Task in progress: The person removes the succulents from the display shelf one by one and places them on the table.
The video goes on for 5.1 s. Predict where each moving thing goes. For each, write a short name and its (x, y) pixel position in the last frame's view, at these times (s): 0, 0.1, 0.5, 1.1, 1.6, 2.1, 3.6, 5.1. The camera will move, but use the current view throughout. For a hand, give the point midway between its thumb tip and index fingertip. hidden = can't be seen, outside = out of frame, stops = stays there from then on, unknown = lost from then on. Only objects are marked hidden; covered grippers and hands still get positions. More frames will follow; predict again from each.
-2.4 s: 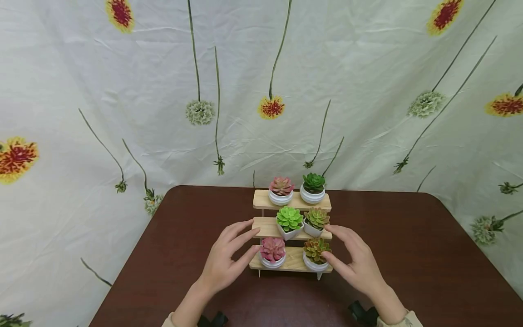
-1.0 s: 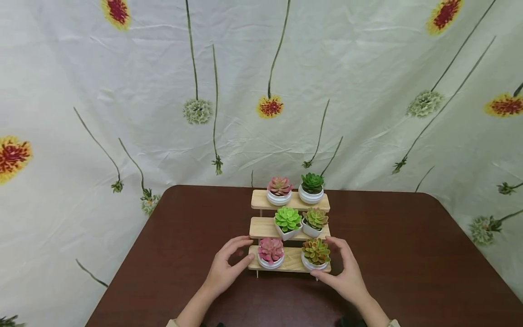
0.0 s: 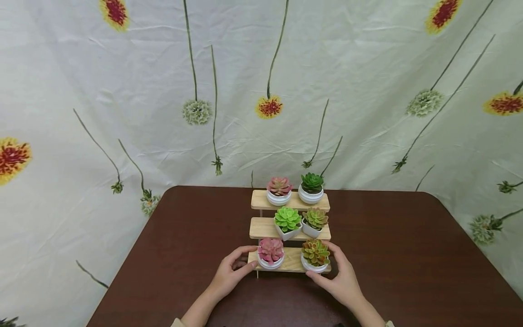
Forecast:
orange-green succulent in round white pot: (315, 256) (313, 258) (306, 268) (289, 286) (278, 294) (274, 295) (267, 300) (267, 300)
right hand: (303, 257) (302, 258) (293, 269) (277, 287) (265, 295) (261, 295) (271, 272) (262, 256)

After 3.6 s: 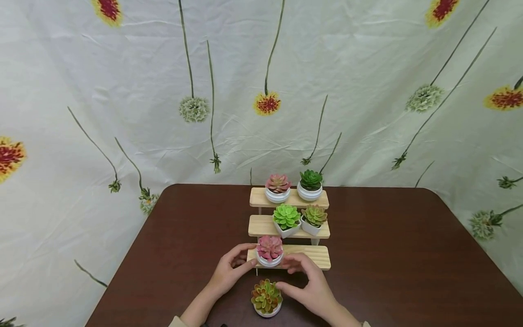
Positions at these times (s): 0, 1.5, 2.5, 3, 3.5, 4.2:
pink succulent in round white pot: (270, 251) (273, 254) (286, 271) (295, 277) (300, 287) (297, 291)
right hand: (270, 270) (261, 254) (273, 272) (281, 278) (285, 287) (283, 292)

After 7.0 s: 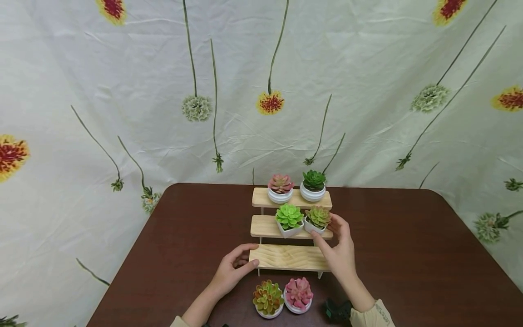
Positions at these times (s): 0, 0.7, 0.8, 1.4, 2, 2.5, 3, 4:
olive succulent in angular white pot: (317, 221) (322, 230) (321, 233) (324, 253) (328, 274) (331, 286) (328, 293) (328, 294)
right hand: (312, 224) (315, 235) (315, 238) (317, 254) (320, 272) (321, 284) (318, 291) (315, 290)

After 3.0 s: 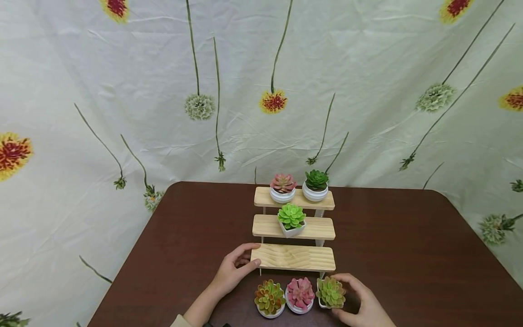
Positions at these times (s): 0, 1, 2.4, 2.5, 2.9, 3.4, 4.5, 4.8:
lime green succulent in angular white pot: (292, 220) (292, 220) (292, 220) (292, 220) (292, 220) (292, 220) (296, 222) (303, 229)
right hand: (320, 291) (317, 290) (301, 245) (300, 243) (296, 232) (287, 224) (282, 223) (290, 228)

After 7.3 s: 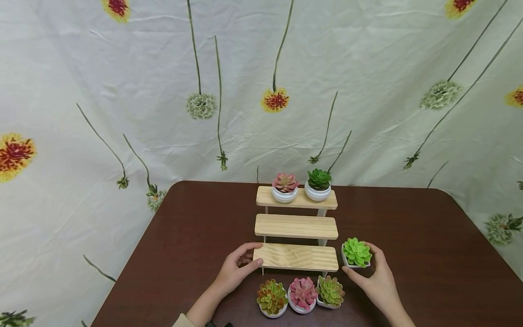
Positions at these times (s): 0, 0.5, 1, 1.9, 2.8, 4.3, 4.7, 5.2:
dark green succulent in round white pot: (319, 184) (319, 184) (319, 184) (319, 184) (319, 184) (327, 190) (345, 201) (359, 216)
right hand: (343, 253) (341, 257) (340, 259) (338, 241) (327, 203) (315, 193) (333, 204) (347, 220)

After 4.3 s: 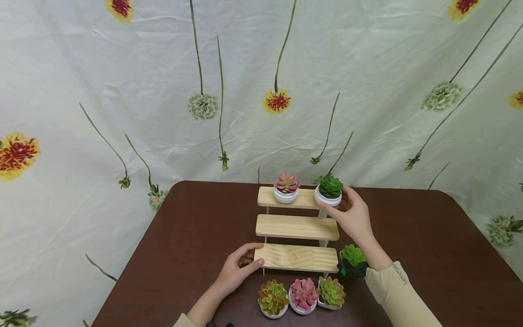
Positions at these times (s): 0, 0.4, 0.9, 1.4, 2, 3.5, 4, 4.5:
dark green succulent in round white pot: (328, 191) (347, 202) (360, 217) (367, 227) (368, 232) (370, 241) stops
right hand: (316, 193) (335, 205) (348, 220) (354, 228) (357, 233) (361, 241) (360, 241) (362, 231)

